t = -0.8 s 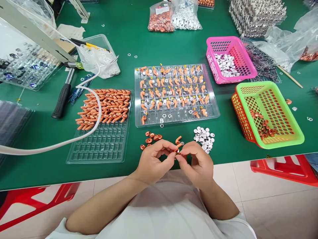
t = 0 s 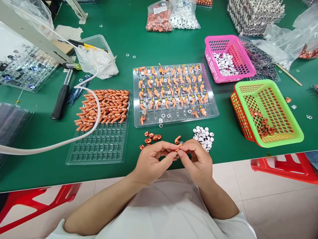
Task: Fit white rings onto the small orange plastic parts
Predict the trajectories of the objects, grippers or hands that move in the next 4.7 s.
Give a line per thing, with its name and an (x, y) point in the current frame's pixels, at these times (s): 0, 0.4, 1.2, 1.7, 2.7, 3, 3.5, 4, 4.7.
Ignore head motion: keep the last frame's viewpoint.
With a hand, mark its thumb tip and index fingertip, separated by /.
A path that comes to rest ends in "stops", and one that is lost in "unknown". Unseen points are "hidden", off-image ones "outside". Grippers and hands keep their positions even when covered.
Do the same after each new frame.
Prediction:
orange plastic earbud shell: (177, 153) (176, 154) (175, 155) (174, 153) (176, 161) (175, 162) (176, 159) (176, 154) (175, 154)
left hand: (177, 153)/(179, 150) (176, 153)/(178, 151) (173, 155)/(176, 153) (171, 153)/(175, 151) (175, 162)/(181, 159) (174, 163)/(181, 161) (175, 157)/(181, 156) (176, 155)/(184, 152) (173, 154)/(181, 153)
right hand: (181, 152)/(180, 152) (180, 153)/(179, 154) (177, 153)/(179, 155) (177, 153)/(176, 155) (178, 161)/(180, 163) (177, 162)/(179, 164) (178, 157)/(182, 159) (179, 153)/(182, 157) (178, 154)/(179, 158)

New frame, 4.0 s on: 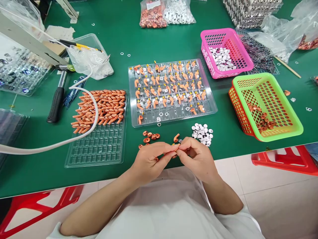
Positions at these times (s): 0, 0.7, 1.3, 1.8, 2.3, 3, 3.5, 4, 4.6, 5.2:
orange plastic earbud shell: (175, 153) (174, 152) (171, 154) (171, 153) (169, 152) (173, 146) (176, 146) (176, 144) (174, 143) (177, 152)
left hand: (174, 153)/(182, 150) (171, 152)/(179, 151) (171, 152)/(175, 148) (168, 152)/(172, 150) (168, 151)/(172, 150) (173, 146)/(175, 143) (174, 147)/(177, 144) (172, 146)/(178, 143) (170, 153)/(182, 142) (174, 155)/(177, 150)
right hand: (178, 151)/(181, 155) (176, 152)/(178, 156) (173, 151)/(175, 153) (172, 151)/(174, 155) (173, 151)/(174, 155) (175, 152)/(173, 148) (178, 151)/(174, 147) (179, 150)/(175, 143) (181, 148)/(175, 140) (179, 155)/(176, 150)

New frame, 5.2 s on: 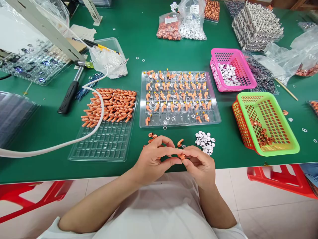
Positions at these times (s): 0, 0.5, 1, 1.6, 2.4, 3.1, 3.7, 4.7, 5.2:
left hand: (179, 158)/(183, 154) (176, 159)/(183, 159) (176, 160)/(184, 161) (175, 160)/(183, 161) (174, 161)/(182, 160) (177, 162)/(184, 162) (181, 158)/(180, 160) (182, 161)/(180, 158) (181, 161)/(185, 161)

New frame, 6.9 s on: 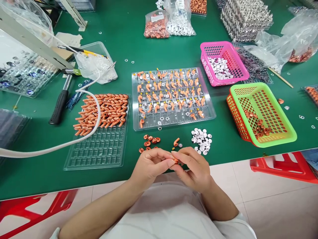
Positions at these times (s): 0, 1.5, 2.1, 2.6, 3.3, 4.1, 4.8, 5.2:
orange plastic earbud shell: (175, 161) (174, 162) (176, 158) (143, 149) (79, 133) hidden hidden hidden
left hand: (174, 161)/(172, 160) (178, 171)/(177, 155) (180, 171)/(177, 150) (141, 155)/(144, 151) (88, 134)/(89, 134) (86, 131)/(83, 133) (162, 148)/(164, 148) (162, 149)/(164, 148)
right hand: (175, 165)/(171, 154) (176, 167)/(172, 161) (178, 161)/(175, 158) (159, 164)/(160, 157) (174, 158)/(172, 156) (187, 151)/(183, 152) (184, 143)/(169, 141) (180, 143)/(177, 144)

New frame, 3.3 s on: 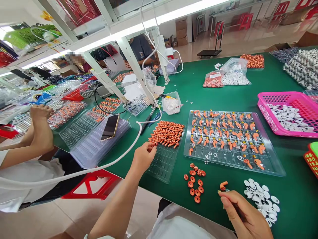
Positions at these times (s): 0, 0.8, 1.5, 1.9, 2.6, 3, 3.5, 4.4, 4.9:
orange earbud part with wires and yellow tab: (223, 186) (223, 186) (223, 186) (224, 185) (232, 199) (235, 205) (241, 216) (240, 224) (239, 225)
left hand: (156, 147)/(155, 147) (156, 145)/(153, 145) (210, 183)/(211, 185) (210, 185)/(211, 185) (221, 195)/(229, 198) (222, 195)/(229, 197) (227, 201)/(230, 205) (228, 217)/(222, 214) (228, 220)/(220, 216)
right hand: (223, 202)/(219, 198) (241, 203)/(234, 202) (235, 190)/(217, 180) (229, 187)/(225, 188) (227, 207)/(228, 185) (229, 203)/(228, 199) (232, 209)/(232, 210) (228, 220)/(228, 218) (225, 221)/(225, 220)

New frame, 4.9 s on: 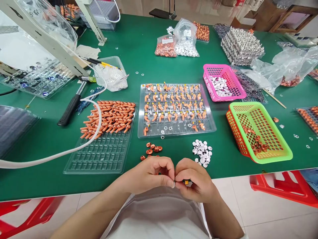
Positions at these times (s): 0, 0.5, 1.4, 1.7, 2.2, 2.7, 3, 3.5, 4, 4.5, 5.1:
left hand: (177, 183)/(171, 182) (171, 171)/(169, 178) (176, 177)/(172, 181) (177, 179)/(171, 182) (174, 176)/(171, 181) (174, 178)/(172, 184) (172, 178)/(170, 185) (171, 177)/(170, 184) (170, 174)/(170, 182) (170, 174)/(169, 181) (168, 170)/(168, 177)
right hand: (176, 183)/(175, 184) (179, 176)/(177, 182) (178, 180)/(175, 182) (178, 180)/(175, 185) (178, 180)/(175, 184) (177, 183)/(175, 185) (177, 183)/(174, 186) (177, 181)/(175, 186) (177, 180)/(176, 183) (177, 179)/(175, 180) (176, 176)/(175, 179)

